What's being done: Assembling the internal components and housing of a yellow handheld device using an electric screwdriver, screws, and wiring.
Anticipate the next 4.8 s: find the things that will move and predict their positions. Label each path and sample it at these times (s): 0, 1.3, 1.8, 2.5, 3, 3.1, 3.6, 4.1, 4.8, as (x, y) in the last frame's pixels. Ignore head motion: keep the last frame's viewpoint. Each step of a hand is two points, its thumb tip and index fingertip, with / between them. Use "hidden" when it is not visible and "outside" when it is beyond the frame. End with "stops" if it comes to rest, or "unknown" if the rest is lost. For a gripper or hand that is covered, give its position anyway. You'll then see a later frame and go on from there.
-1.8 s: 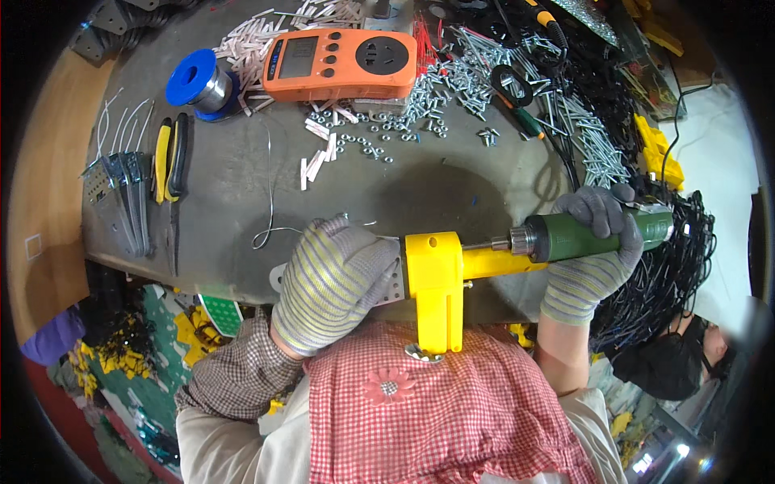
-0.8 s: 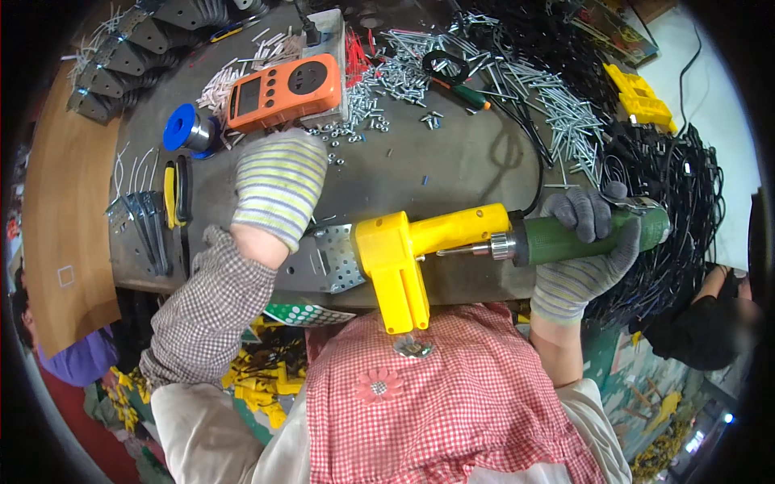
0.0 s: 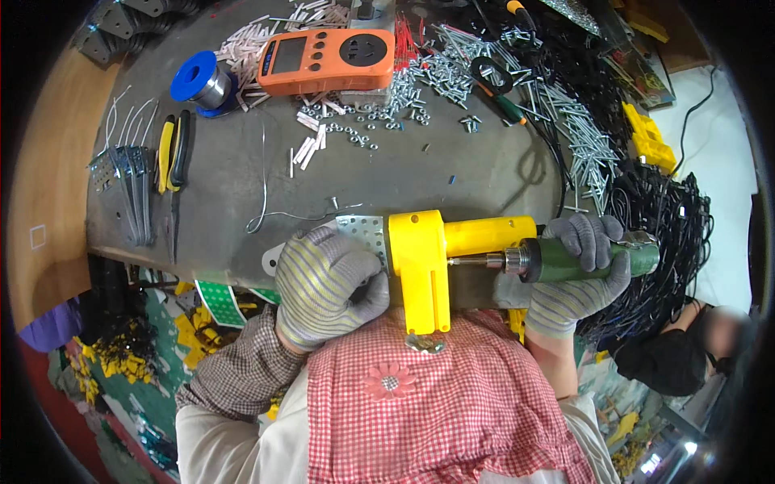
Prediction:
yellow pipe welder with gray heating plate: (417, 248) (425, 244) (435, 241) (429, 240) (431, 241) (430, 241) stops
green electric screwdriver: (572, 259) (571, 258) (543, 266) (569, 239) (567, 238) (564, 239) (563, 239) (568, 236) (564, 246)
left hand: (380, 278)/(373, 271) (362, 299)/(373, 281) (371, 281)/(360, 268) (372, 279)/(364, 269) (378, 276)/(368, 267) (381, 277)/(370, 267) (380, 267)/(369, 257) (392, 274)/(382, 205) (387, 270)/(380, 204)
right hand: (634, 257)/(622, 234) (635, 251)/(625, 217) (622, 241)/(605, 211) (644, 228)/(628, 195) (638, 229)/(625, 202) (633, 230)/(622, 206) (630, 225)/(619, 205) (634, 223)/(623, 206) (629, 236)/(620, 222)

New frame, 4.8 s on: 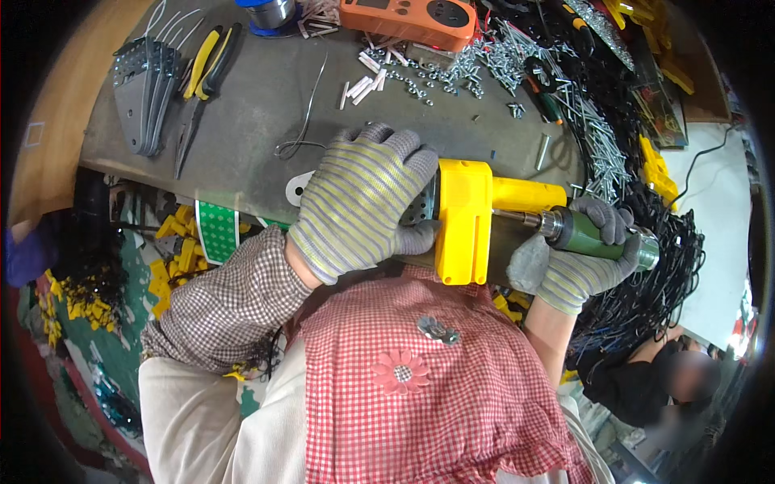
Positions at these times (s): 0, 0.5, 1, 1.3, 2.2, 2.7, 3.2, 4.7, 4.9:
yellow pipe welder with gray heating plate: (464, 200) (466, 186) (461, 187) (461, 187) (504, 184) (490, 214) (501, 211) (480, 213) (477, 218)
green electric screwdriver: (586, 235) (574, 223) (606, 170) (599, 162) (589, 217) stops
yellow and black needle-nose pliers: (200, 94) (200, 94) (200, 94) (200, 97) (572, 304) (507, 288) (601, 335) (448, 320) (468, 342)
left hand: (417, 226)/(428, 155) (420, 214)/(428, 144) (278, 125)/(240, 94) (204, 118)/(192, 114) (374, 192)/(369, 155) (392, 229)/(381, 213) (385, 231)/(378, 214) (399, 252)/(389, 169) (419, 323)/(452, 301)
right hand: (641, 239)/(634, 226) (627, 230)/(617, 220) (603, 199)/(631, 163) (598, 179)/(621, 143) (574, 365)/(554, 340) (563, 379)/(540, 355) (604, 416)/(558, 363) (441, 365)/(440, 344) (450, 379)/(457, 356)

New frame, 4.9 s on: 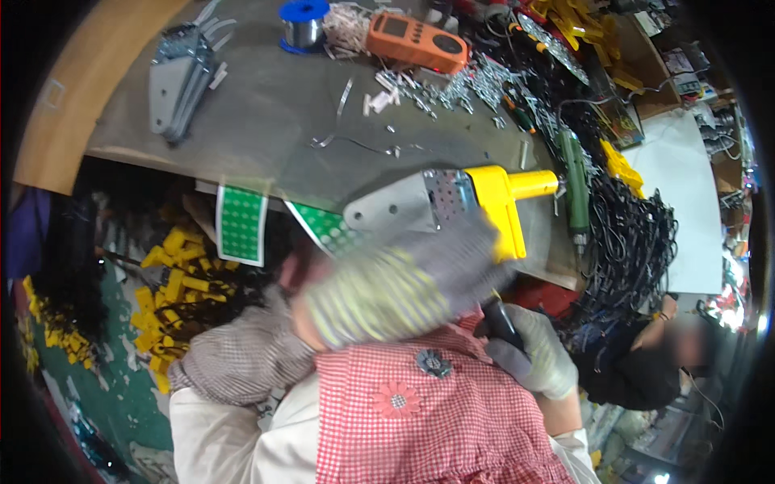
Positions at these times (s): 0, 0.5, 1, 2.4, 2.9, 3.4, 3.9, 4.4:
yellow pipe welder with gray heating plate: (484, 197) (484, 197) (480, 196) (463, 206) (470, 207) (469, 211) stops
green electric screwdriver: (575, 186) (575, 179) (633, 189) (578, 226) stops
yellow and black needle-nose pliers: (494, 309) (245, 101) (254, 104) stops
left hand: (454, 283)/(485, 245) (252, 118)/(231, 91) (433, 239)/(451, 161) (379, 139)/(376, 130) (436, 210)/(439, 198) (444, 224)/(443, 209) (439, 229)/(440, 207) (441, 229)/(444, 205)
right hand: (483, 353)/(483, 331) (588, 214)/(602, 185) (631, 210)/(624, 177) (633, 229)/(598, 184) (620, 219)/(610, 186) (619, 217)/(613, 198) (618, 216)/(612, 188) (619, 213)/(616, 196)

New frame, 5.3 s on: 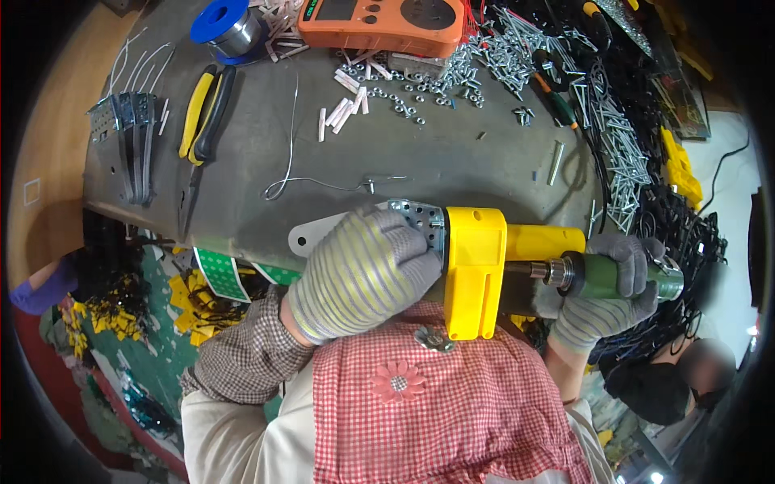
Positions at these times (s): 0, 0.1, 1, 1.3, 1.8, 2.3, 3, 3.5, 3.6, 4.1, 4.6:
yellow pipe welder with gray heating plate: (475, 248) (472, 247) (467, 245) (467, 242) (473, 255) (381, 175) (366, 168) stops
green electric screwdriver: (604, 277) (602, 276) (627, 181) (622, 195) stops
partly used green sticker sheet: (279, 275) (279, 275) (279, 275) (279, 275) (279, 275) (279, 275) (279, 275) (297, 290) (287, 289) (284, 279) hidden
left hand: (420, 284)/(433, 265) (419, 285)/(435, 268) (399, 295)/(412, 246) (398, 276)/(406, 191) (392, 282)/(393, 208) (304, 173)/(281, 156) (278, 297)/(264, 286) (313, 311)/(323, 281) (318, 302)/(321, 277) (318, 297)/(313, 275) (316, 300)/(279, 262)
right hand: (658, 288)/(664, 258) (655, 288)/(663, 256) (620, 171)/(648, 140) (595, 88)/(605, 75) (638, 77)/(645, 70) outside (428, 1)/outside (335, 315)/(325, 294) (327, 309)/(318, 288) (327, 302)/(318, 285) (411, 108)/(417, 97)

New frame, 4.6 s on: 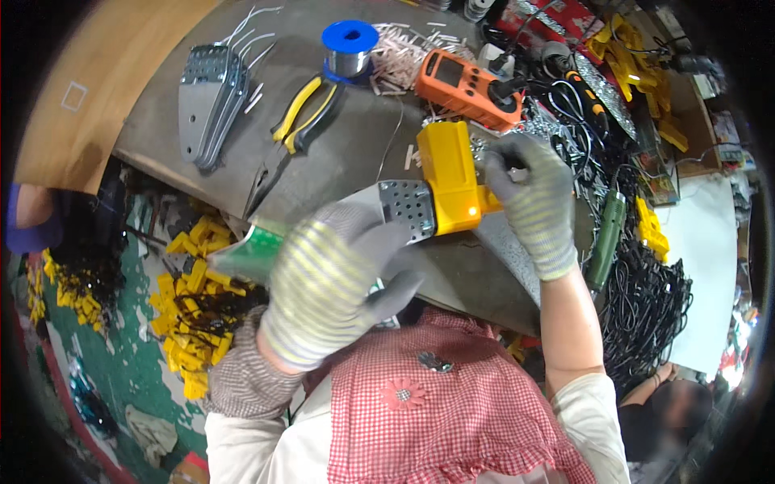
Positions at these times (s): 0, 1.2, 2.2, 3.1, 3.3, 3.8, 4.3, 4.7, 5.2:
yellow pipe welder with gray heating plate: (451, 196) (252, 323) hidden hidden hidden hidden hidden hidden hidden
gray heating plate with two white wires: hidden hidden hidden (461, 273) (469, 272) (483, 268) (471, 272) (491, 272) (503, 274)
black plastic spacer ring: hidden hidden (587, 158) (546, 277) (549, 278) (529, 279) (475, 278) (494, 277) (497, 275)
yellow plastic housing half: hidden (669, 234) (669, 234) (669, 234) (669, 234) (669, 234) (669, 234) (676, 221) (569, 188)
left hand: (406, 288)/(401, 243) (125, 333)/(126, 324) (194, 345)/(187, 340) (451, 301)/(502, 243) (478, 297)/(512, 255) (487, 294)/(513, 262) (476, 302)/(517, 243) (492, 312)/(530, 242) (569, 248)/(529, 203)
right hand: (497, 163)/(503, 156) (529, 288)/(508, 252) (596, 170)/(592, 163) (537, 306)/(555, 283) (538, 301)/(557, 277) (513, 304)/(551, 252) (650, 247)/(644, 226) (671, 257)/(677, 245) (601, 274)/(601, 266)

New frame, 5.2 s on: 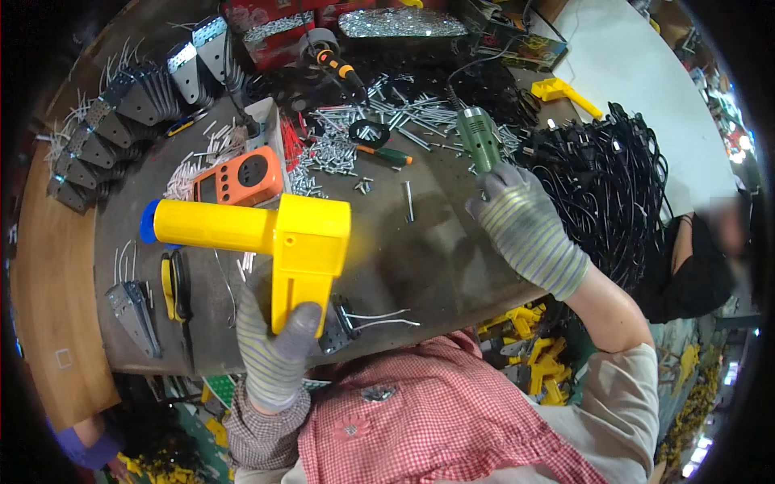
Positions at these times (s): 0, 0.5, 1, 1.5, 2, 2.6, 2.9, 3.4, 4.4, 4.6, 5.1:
yellow plastic housing half: (288, 240) (287, 251) (318, 262) (318, 250) (310, 244) (383, 297) (377, 292) (361, 287) (366, 295) (366, 295) (376, 304)
long silver screw: hidden (417, 198) (362, 235) (343, 231) hidden hidden hidden hidden hidden hidden hidden
long silver screw: hidden hidden (363, 259) (359, 259) (317, 274) hidden hidden hidden hidden hidden hidden
left hand: (312, 302)/(300, 260) (306, 311)/(279, 272) (320, 309)/(295, 281) (325, 302)/(296, 277) (321, 292)/(284, 274) (341, 325)/(304, 263) (364, 339)/(338, 255) (361, 342)/(334, 258) (375, 359)/(345, 262) (379, 342)/(354, 244) (378, 343)/(359, 253)
right hand: (484, 218)/(477, 211) (438, 202)/(435, 190) (365, 232)/(363, 209) (363, 250)/(363, 227) (323, 280)/(336, 245) (437, 311)/(415, 303) (438, 305)/(409, 288) (426, 303)/(397, 281) (407, 319)/(389, 280) (404, 322)/(387, 283) (479, 184)/(496, 138)

